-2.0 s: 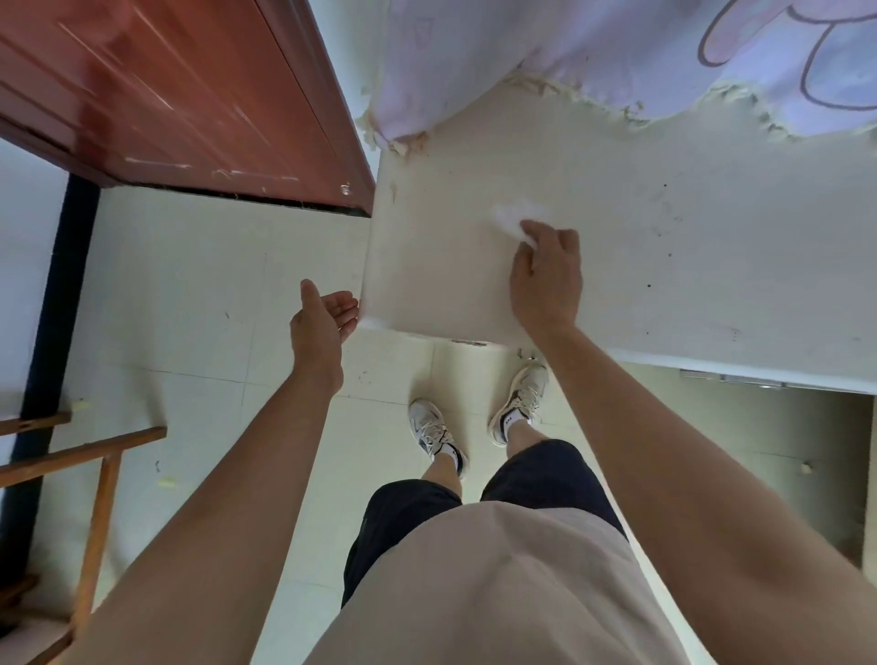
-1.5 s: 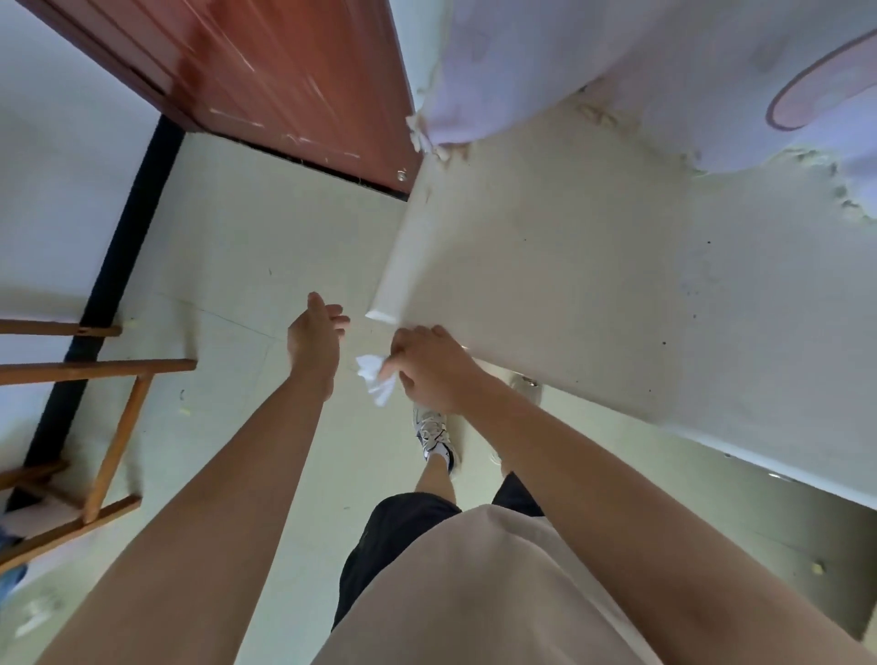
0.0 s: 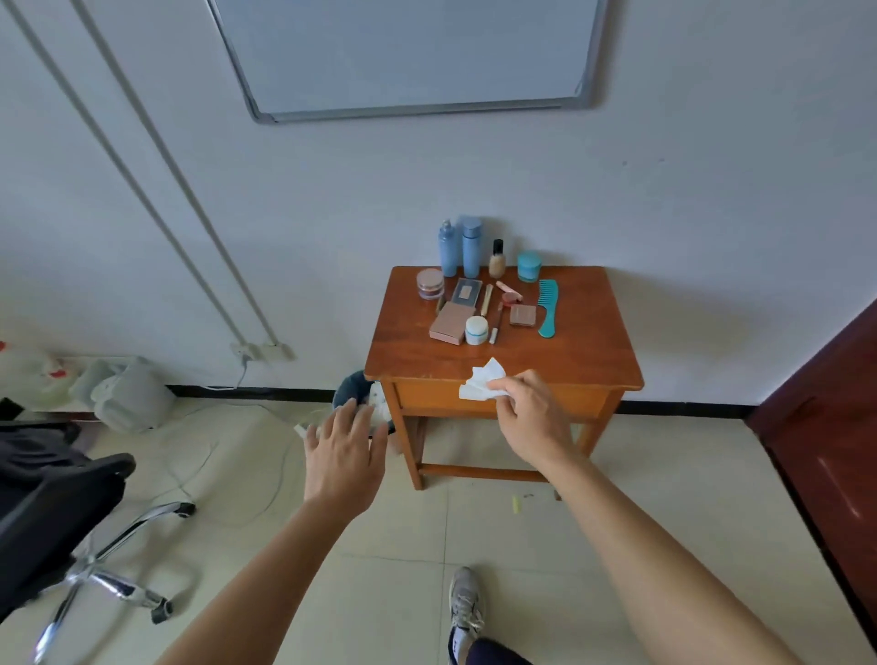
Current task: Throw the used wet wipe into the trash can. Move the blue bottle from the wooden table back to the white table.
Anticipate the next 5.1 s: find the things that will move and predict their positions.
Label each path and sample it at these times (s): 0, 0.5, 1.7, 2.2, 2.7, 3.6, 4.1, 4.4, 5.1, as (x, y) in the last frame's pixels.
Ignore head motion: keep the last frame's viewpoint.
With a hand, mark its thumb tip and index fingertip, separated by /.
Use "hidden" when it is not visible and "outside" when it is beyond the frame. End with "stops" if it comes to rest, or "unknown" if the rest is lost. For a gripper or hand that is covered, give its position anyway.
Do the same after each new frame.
white wet wipe: (482, 381) (407, 311) (368, 397) (368, 397) (368, 397) (368, 397) hidden hidden hidden
blue pump bottle: (448, 250) (448, 250) (448, 250) (448, 250) (448, 246) (414, 177) (567, 152) outside hidden
blue bottle with wide cap: (471, 247) (471, 247) (471, 247) (471, 247) (473, 240) (472, 185) (645, 269) hidden hidden
left hand: (379, 427)/(371, 412) (319, 286)/(310, 282) (318, 237)/(318, 226) (394, 235)/(398, 229) (450, 249)/(438, 243) (418, 181)/(410, 170) (575, 174)/(590, 147) outside unknown
right hand: (501, 394)/(491, 380) (401, 272)/(395, 267) (368, 281)/(370, 282) (451, 245)/(457, 239) (461, 242)/(480, 226) (457, 179)/(491, 175) (620, 236)/(714, 265) unknown

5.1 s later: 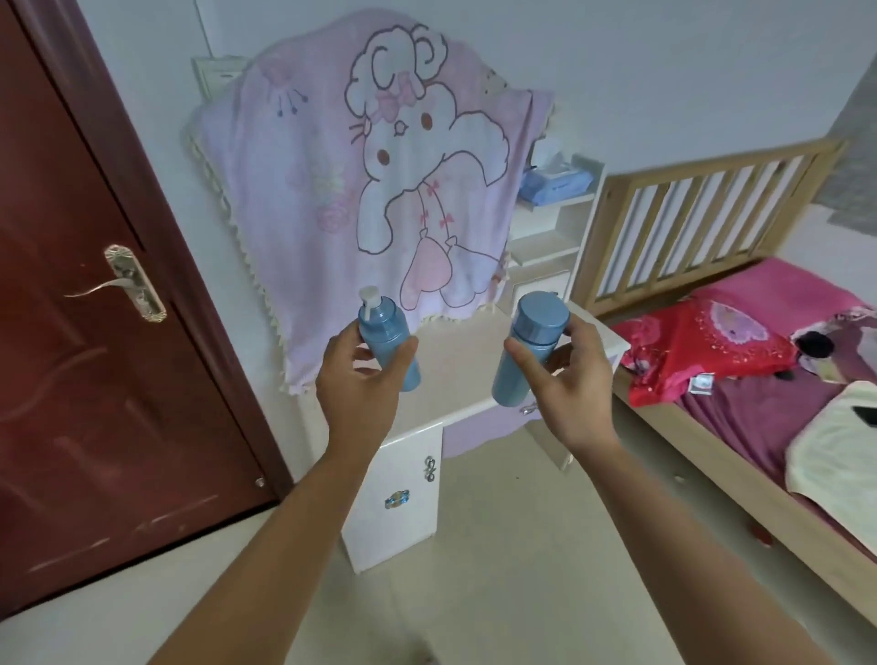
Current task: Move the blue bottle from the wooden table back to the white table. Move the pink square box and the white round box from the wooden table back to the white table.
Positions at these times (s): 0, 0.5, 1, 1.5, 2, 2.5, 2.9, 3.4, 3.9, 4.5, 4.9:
blue pump bottle: (388, 337) (465, 262) (467, 288) stops
blue bottle with wide cap: (529, 348) (537, 269) (503, 287) (488, 289) stops
left hand: (412, 340)/(386, 323) (478, 263)/(463, 252) (478, 288)/(469, 287) (474, 292)/(462, 290) (479, 294)/(463, 287) (406, 302)/(383, 287) (124, 431)/(25, 446) unknown
right hand: (514, 340)/(548, 312) (529, 256)/(552, 251) (498, 285)/(508, 277) (487, 286)/(494, 279) (490, 287)/(496, 271) (442, 290)/(447, 267) (218, 361)/(201, 325) outside unknown

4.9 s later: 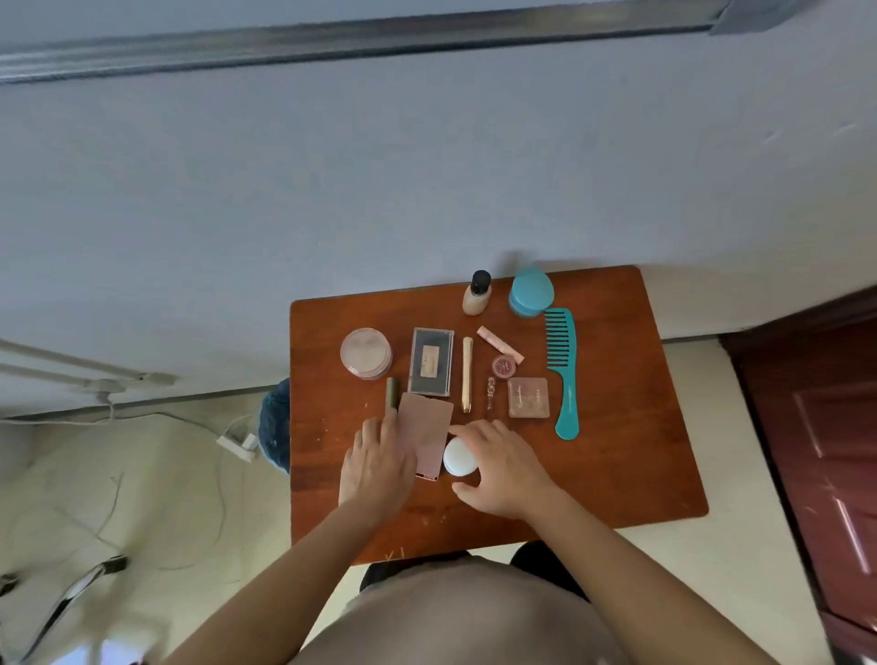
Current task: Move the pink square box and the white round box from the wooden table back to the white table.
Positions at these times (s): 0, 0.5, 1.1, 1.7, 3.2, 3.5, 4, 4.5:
pink rectangular box: (423, 433) (426, 433) (814, 427) outside hidden outside outside outside
white round jar: (460, 457) (529, 436) outside outside hidden outside outside outside
left hand: (411, 441)/(391, 407) (453, 453)/(398, 417) (821, 472)/(761, 371) outside unknown
right hand: (452, 482)/(450, 430) (511, 453)/(532, 411) outside outside unknown

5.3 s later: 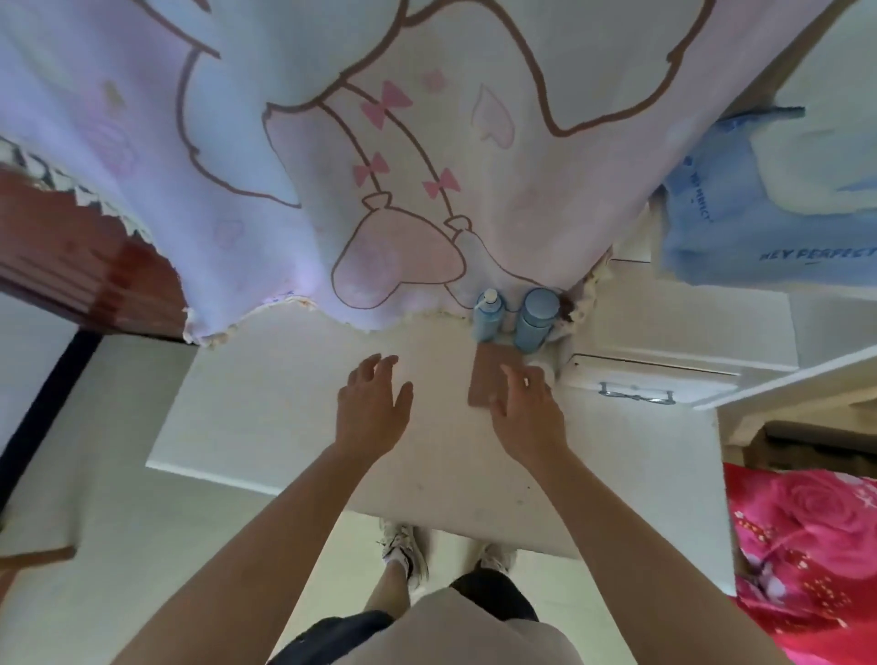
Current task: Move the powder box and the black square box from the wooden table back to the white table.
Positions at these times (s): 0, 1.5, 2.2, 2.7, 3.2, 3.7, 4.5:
left hand: (406, 386)/(392, 361) outside outside outside outside outside outside
right hand: (498, 395)/(510, 366) outside outside outside outside outside outside

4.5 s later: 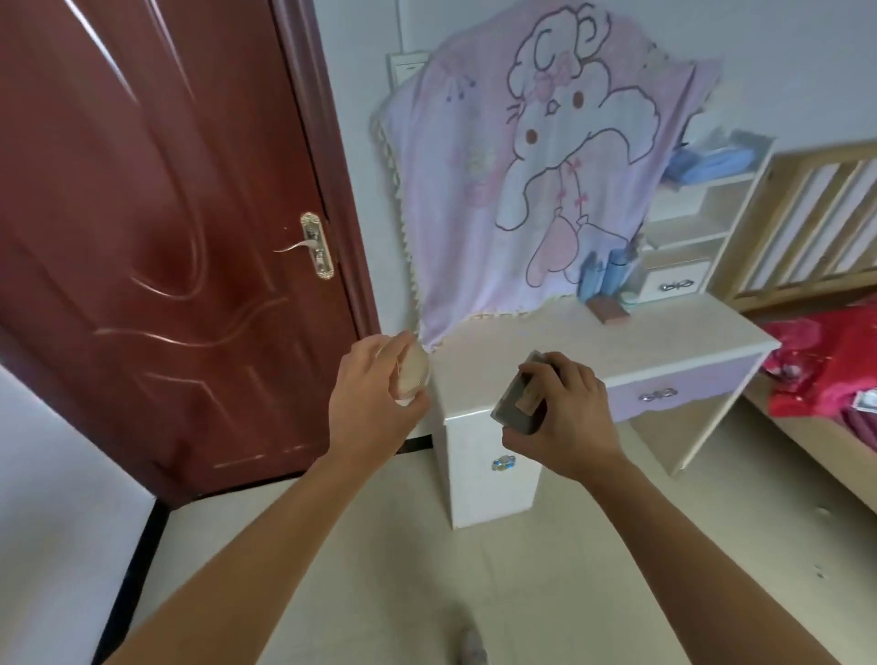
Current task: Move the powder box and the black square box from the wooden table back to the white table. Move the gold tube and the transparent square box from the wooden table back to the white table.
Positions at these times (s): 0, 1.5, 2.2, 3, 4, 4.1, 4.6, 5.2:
round pink powder box: (410, 370) (556, 288) (558, 297) stops
black rectangular box: (523, 396) (590, 294) (582, 313) stops
left hand: (422, 392)/(409, 333) (569, 292)/(552, 277) (567, 301)/(556, 285) (570, 277)/(550, 269) unknown
right hand: (512, 436)/(525, 374) (598, 307)/(578, 281) (591, 324)/(575, 302) (608, 278)/(601, 270) outside outside outside outside

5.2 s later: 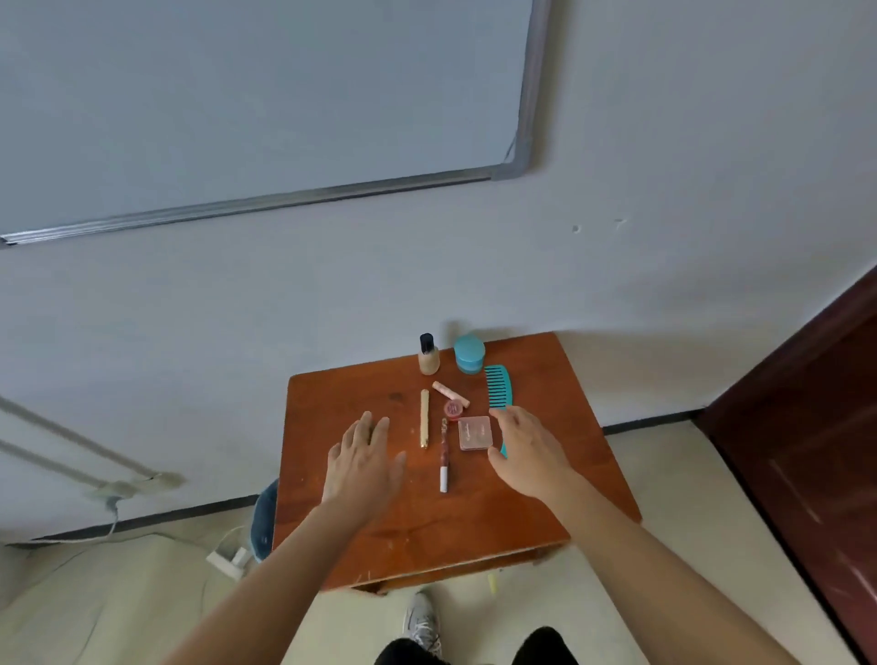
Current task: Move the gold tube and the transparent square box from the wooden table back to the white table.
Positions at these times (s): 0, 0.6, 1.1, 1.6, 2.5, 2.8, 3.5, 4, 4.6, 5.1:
gold tube: (425, 417) (425, 417) (412, 382) (686, 433) hidden hidden hidden hidden hidden hidden
transparent square box: (474, 433) (474, 433) (487, 415) (830, 600) hidden hidden hidden hidden hidden hidden
left hand: (406, 446)/(385, 411) (427, 425)/(411, 423) (416, 399)/(408, 399) (676, 465)/(667, 461) unknown
right hand: (486, 447)/(491, 405) (470, 455)/(466, 418) (475, 429)/(491, 402) (787, 599)/(848, 586) unknown

